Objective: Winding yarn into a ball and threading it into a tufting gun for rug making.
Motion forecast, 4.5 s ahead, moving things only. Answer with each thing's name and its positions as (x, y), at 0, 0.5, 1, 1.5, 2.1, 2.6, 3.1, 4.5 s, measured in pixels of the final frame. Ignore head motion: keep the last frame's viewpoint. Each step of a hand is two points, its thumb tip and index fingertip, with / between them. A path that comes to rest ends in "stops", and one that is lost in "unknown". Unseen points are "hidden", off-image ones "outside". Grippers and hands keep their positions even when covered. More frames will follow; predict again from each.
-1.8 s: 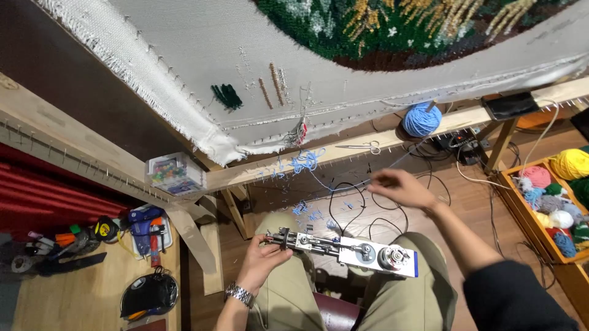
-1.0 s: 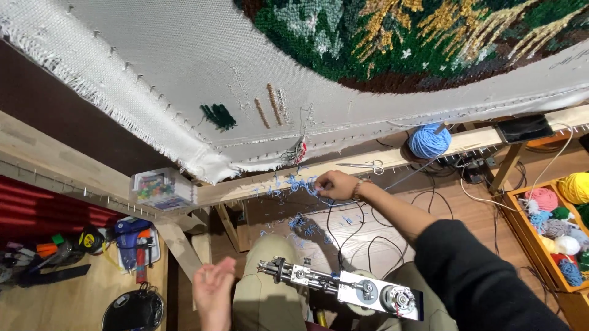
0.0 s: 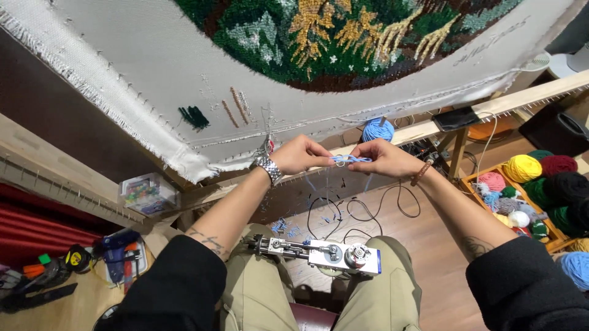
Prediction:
loose blue yarn strand: (344, 160) (333, 161) (313, 173) (350, 175) (352, 203) (309, 190) (301, 181) (450, 80)
left hand: (331, 164)/(334, 159) (328, 152)/(332, 146) (288, 152)/(287, 150) (280, 157)/(279, 155) (275, 149)/(278, 156) (295, 159)/(307, 158) (276, 153)/(290, 153) (355, 159)/(356, 150)
right hand: (349, 169)/(350, 169) (351, 183)/(344, 167) (351, 174)/(346, 184) (432, 198)/(430, 206) (440, 239)/(438, 228) (387, 168)/(392, 165) (386, 135)/(387, 133) (490, 35)/(493, 38)

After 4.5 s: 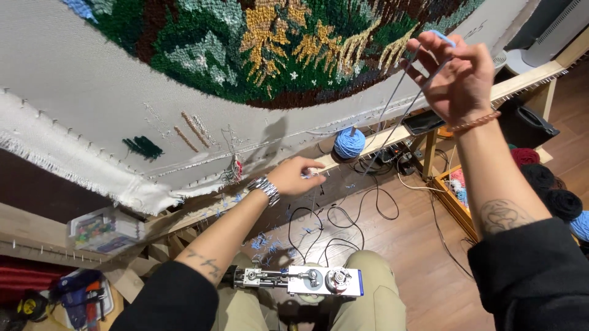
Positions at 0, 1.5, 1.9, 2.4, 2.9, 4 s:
loose blue yarn strand: (414, 97) (385, 152) (373, 154) (379, 182) (355, 170) (382, 150)
left hand: (326, 178)/(327, 167) (374, 186)/(370, 181) (382, 134)/(375, 135) (378, 210)/(377, 208) (334, 239)/(333, 235) (301, 244)/(296, 235)
right hand: (450, 50)/(453, 53) (378, 86)/(368, 87) (375, 162)/(366, 174) (375, 143)/(369, 146) (369, 103)/(369, 102) (439, 55)/(437, 56)

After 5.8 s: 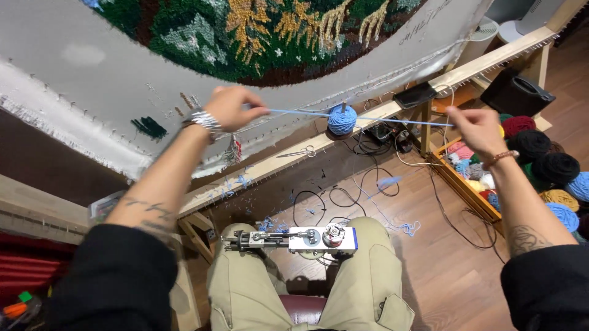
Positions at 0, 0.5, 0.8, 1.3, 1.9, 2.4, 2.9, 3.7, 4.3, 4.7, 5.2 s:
loose blue yarn strand: (364, 118) (363, 147) (370, 122) (366, 111) (386, 119) (377, 139) (371, 154) (311, 148) (291, 140) (265, 132) (262, 208)
wire threader with red tassel: (236, 147) (236, 147) (236, 147) (236, 147) (236, 147) (236, 147) (236, 147) (236, 147) (236, 147) (235, 145) (237, 186)
left hand: (272, 111)/(270, 115) (300, 146)/(298, 135) (357, 153)/(357, 134) (375, 145)/(371, 113) (414, 85)/(408, 103) (320, 107)/(309, 110) (310, 108)/(322, 116) (294, 154)/(298, 151) (254, 168)/(248, 167) (241, 108)/(231, 110) (263, 152)/(264, 152)
right hand: (446, 107)/(455, 134) (438, 100)/(427, 98) (395, 85)/(388, 89) (388, 78)/(380, 72) (420, 103)/(368, 104) (418, 144)/(434, 166) (444, 175)/(459, 178) (323, 146)/(322, 154) (310, 147)/(309, 147) (289, 137)/(287, 137) (284, 208)/(284, 212)

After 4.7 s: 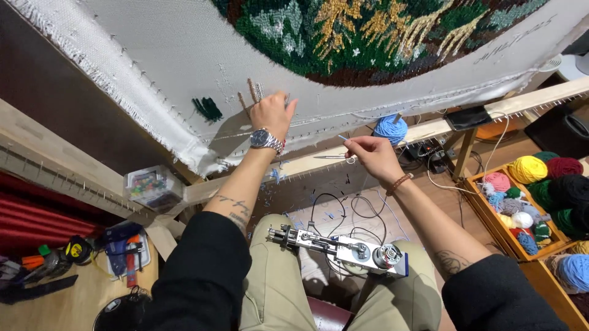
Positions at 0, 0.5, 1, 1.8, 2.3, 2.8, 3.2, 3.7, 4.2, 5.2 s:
loose blue yarn strand: (344, 140) (327, 221) (315, 237) (291, 235) (282, 248) (282, 248) (282, 248) (282, 248) (282, 248) (271, 230)
wire threader with red tassel: (283, 140) (282, 184) hidden hidden hidden hidden hidden hidden hidden (269, 229)
left hand: (297, 103)/(285, 103) (315, 154)/(316, 153) (307, 219)/(306, 218) (283, 213)/(290, 212) (257, 238)/(264, 230) (261, 240)/(266, 233) (266, 238)/(268, 230) (266, 226)/(269, 215) (278, 219)/(280, 208) (286, 222)/(284, 208)
right hand: (347, 143)/(343, 142) (330, 217)/(329, 221) (324, 231)/(322, 237) (303, 224)/(306, 224) (289, 188)/(286, 182) (283, 207)/(276, 208) (276, 232)/(276, 230) (276, 225)/(283, 220) (301, 195)/(293, 178) (287, 211)/(285, 212)

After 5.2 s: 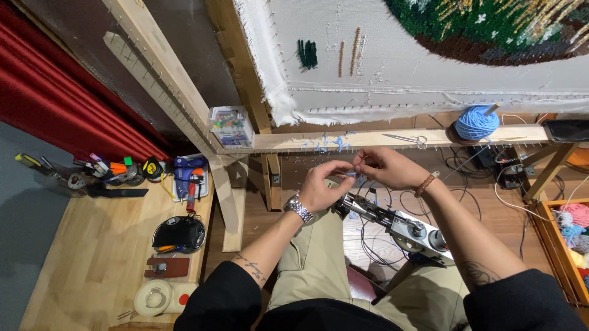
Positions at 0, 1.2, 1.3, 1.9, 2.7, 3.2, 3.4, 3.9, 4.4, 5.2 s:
loose blue yarn strand: (352, 174) (338, 184) (336, 184) (334, 185) (335, 185) (334, 186) (338, 186) (452, 194) stops
wire threader with red tassel: (335, 182) (312, 188) (310, 189) (311, 187) (310, 184) (296, 199) (293, 200) (295, 197) (323, 163) (377, 105)
left hand: (353, 180)/(353, 167) (313, 200)/(316, 195) (311, 202)/(315, 196) (312, 203)/(315, 197) (316, 202)/(318, 198) (294, 204)/(296, 202) (280, 207)/(282, 206) (292, 192)/(294, 188) (316, 172)/(318, 167) (328, 213)/(322, 192)
right hand: (358, 169)/(355, 170) (339, 182)/(340, 184) (336, 182)/(337, 186) (332, 184)/(335, 187) (332, 185)/(336, 186) (338, 189)/(336, 187) (340, 186)/(338, 185) (340, 175)/(338, 173) (335, 142)/(333, 142) (399, 68)/(398, 72)

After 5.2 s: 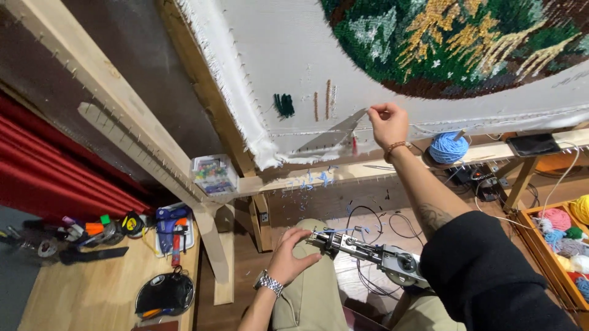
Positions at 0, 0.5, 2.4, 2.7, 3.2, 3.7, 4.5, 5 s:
blue yarn ball on wooden spindle: (448, 148) (448, 148) (457, 154) (477, 152) (541, 153) (559, 190) (466, 144) (565, 191)
loose blue yarn strand: (354, 230) (354, 230) (354, 230) (354, 230) (354, 230) (571, 192) (550, 173) (526, 323)
metal tufting gun: (377, 257) (370, 257) (394, 252) stops
left hand: (320, 255)/(311, 233) (320, 254)/(312, 254) (282, 233)/(285, 205) (363, 172)/(360, 159) (536, 141)/(509, 126) (550, 176)/(541, 162) (454, 133)/(445, 121) (554, 173)/(532, 160)
right hand: (369, 108)/(369, 112) (414, 210)/(407, 210) (476, 147)/(475, 151) (504, 152)/(496, 156) (575, 161)/(559, 167) outside/(574, 202) outside (541, 226)/(580, 196)

